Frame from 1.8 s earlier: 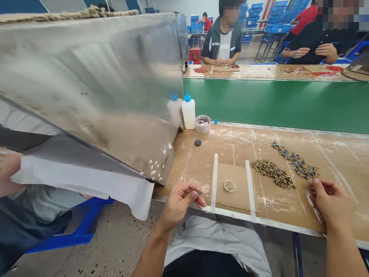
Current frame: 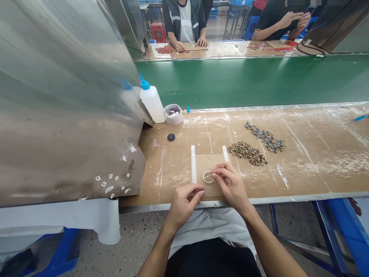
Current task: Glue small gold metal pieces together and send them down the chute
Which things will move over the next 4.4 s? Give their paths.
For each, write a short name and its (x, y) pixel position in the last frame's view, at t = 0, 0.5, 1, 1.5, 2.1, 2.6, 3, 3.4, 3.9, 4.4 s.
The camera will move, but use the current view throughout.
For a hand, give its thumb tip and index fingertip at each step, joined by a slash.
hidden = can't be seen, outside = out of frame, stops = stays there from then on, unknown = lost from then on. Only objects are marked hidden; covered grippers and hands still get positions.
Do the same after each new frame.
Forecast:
wooden toothpick: (210, 176) (212, 186) (211, 188) (211, 188) (211, 188) (213, 174) (207, 177) stops
small blue piece: (204, 190) (206, 192) (206, 192) (206, 192) (206, 192) (206, 192) (203, 191) (202, 191) (195, 181) (187, 169)
right hand: (215, 174)/(210, 175) (220, 181)/(217, 182) (218, 185)/(215, 185) (217, 187)/(213, 187) (216, 187)/(212, 187) (220, 177)/(216, 177) (230, 172)/(227, 165) (262, 163)/(260, 161) (256, 160)/(251, 159) (250, 142)/(247, 141)

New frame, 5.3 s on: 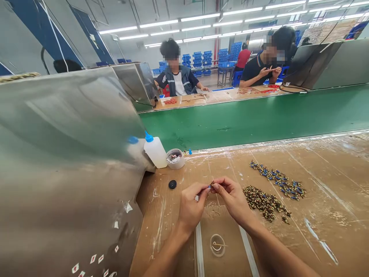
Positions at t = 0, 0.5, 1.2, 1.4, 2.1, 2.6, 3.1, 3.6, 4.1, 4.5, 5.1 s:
small blue piece: (209, 187) (210, 188) (208, 190) (208, 193) (208, 193) (208, 190) (207, 194) (208, 194) (206, 193) (207, 192) (208, 191)
small gold metal piece: (212, 185) (212, 185) (211, 189) (210, 190) (210, 191) (210, 189) (209, 192) (210, 194) (208, 193) (210, 192) (210, 190)
left hand: (209, 190)/(213, 191) (209, 189)/(213, 192) (206, 191)/(210, 194) (204, 193)/(208, 198) (205, 194)/(208, 200) (206, 192)/(209, 195) (205, 194)/(207, 201) (204, 195)/(206, 203) (206, 193)/(206, 202) stops
right hand: (215, 184)/(213, 185) (214, 186)/(213, 187) (212, 190)/(213, 193) (211, 192)/(212, 197) (211, 193)/(213, 197) (211, 191)/(210, 189) (210, 193)/(212, 199) (210, 194)/(214, 200) (212, 192)/(206, 191) (211, 194)/(209, 190) (211, 191)/(211, 192)

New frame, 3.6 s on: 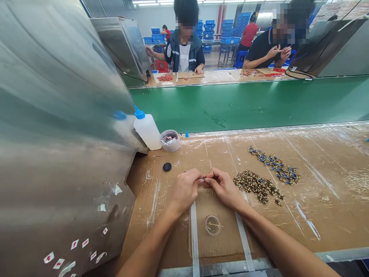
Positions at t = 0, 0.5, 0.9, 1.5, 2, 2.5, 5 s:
left hand: (198, 179)/(201, 186) (201, 178)/(200, 186) (203, 175)/(202, 187) (203, 177)/(201, 185) (200, 178)/(197, 188) (200, 183)/(198, 191) outside
right hand: (205, 178)/(208, 184) (208, 176)/(202, 175) (207, 178)/(204, 174) (207, 175)/(207, 176) (206, 178)/(210, 182) (205, 181)/(211, 185) unknown

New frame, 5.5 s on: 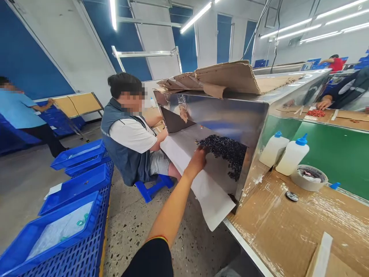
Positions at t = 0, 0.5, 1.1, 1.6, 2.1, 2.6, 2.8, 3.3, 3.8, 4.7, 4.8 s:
small blue piece: hidden (209, 168) (277, 239) outside outside outside outside outside outside stops
left hand: (204, 155)/(210, 153) (209, 171)/(211, 169) (277, 244)/(276, 243) outside outside outside outside outside outside outside outside

